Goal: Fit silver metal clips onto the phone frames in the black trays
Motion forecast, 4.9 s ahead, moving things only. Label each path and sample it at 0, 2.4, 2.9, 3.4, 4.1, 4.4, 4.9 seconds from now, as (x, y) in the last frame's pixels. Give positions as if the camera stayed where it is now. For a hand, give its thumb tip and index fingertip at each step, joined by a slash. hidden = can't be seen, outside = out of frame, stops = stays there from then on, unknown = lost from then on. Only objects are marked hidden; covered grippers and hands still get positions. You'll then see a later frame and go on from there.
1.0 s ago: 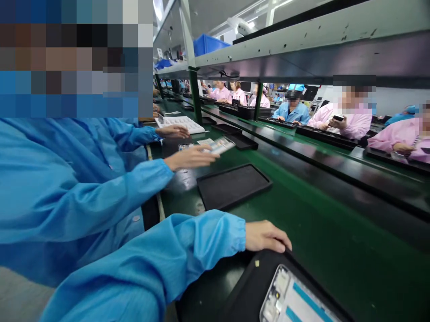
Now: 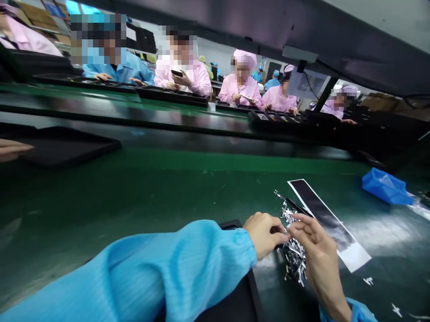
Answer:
small silver metal clip: (286, 232) hidden (262, 257) (253, 259) (226, 270) (219, 266) hidden
left hand: (288, 237)/(285, 239) (249, 235)/(259, 249) (257, 259)/(259, 265) (247, 257)/(248, 271) (219, 273)/(219, 285) (215, 276)/(214, 281) (202, 244)/(201, 254)

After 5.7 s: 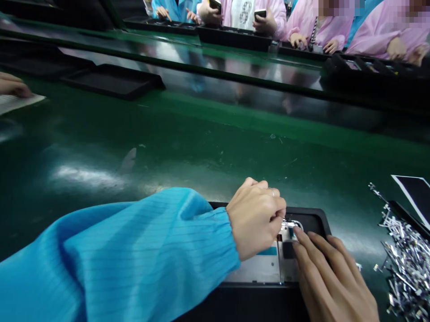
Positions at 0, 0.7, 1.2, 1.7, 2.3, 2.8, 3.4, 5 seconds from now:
black tray with phone frame: (255, 268) (255, 268) (255, 268) (255, 268) (255, 268) (255, 268) (255, 268) (181, 208)
left hand: (280, 214)/(277, 226) (279, 218)/(271, 228) (277, 219)/(271, 230) (278, 223)/(273, 229) (280, 219)/(274, 228) (277, 217)/(271, 228) (261, 216)/(260, 223) (130, 161)/(143, 159)
right hand: (306, 269)/(290, 245) (297, 270)/(281, 246) (300, 273)/(284, 245) (298, 266)/(284, 245) (302, 266)/(281, 241) (303, 268)/(280, 241) (299, 265)/(277, 239) unknown

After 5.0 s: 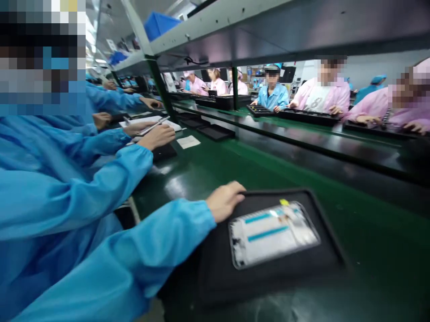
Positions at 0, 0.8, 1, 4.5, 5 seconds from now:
black tray with phone frame: (269, 243) (312, 213) stops

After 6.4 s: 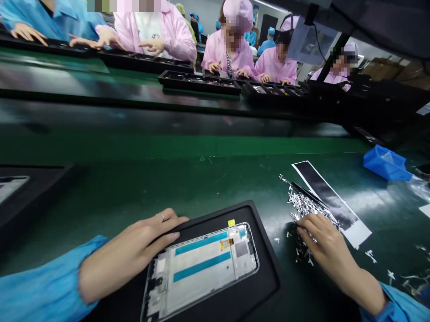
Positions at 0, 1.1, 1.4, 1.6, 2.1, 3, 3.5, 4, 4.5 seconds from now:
small silver metal clip: (295, 219) (302, 222) (297, 220) (289, 211) (280, 246) (289, 255) (215, 229) hidden hidden
left hand: (178, 227)/(188, 219) (309, 231)/(306, 232) (303, 221)/(299, 225) (296, 219)/(296, 222) (292, 257)/(282, 255) (289, 264)/(292, 268) (207, 230)/(210, 236) (226, 228)/(225, 238) (227, 222)/(223, 236)
right hand: (301, 228)/(298, 232) (305, 215)/(303, 223) (306, 218)/(300, 218) (297, 226)/(294, 233) (295, 257)/(278, 243) (298, 247)/(298, 263) unknown

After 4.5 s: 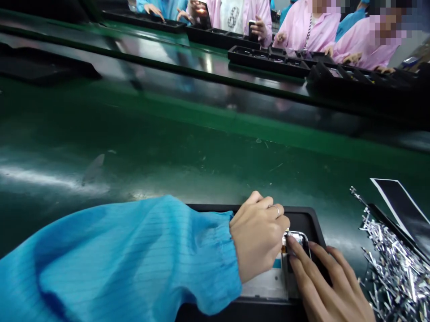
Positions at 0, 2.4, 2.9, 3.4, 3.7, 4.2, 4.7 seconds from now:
left hand: (287, 226)/(277, 239) (283, 231)/(279, 239) (282, 233)/(281, 239) (282, 235)/(281, 237) (292, 228)/(284, 240) (283, 228)/(277, 239) (278, 227)/(274, 240)

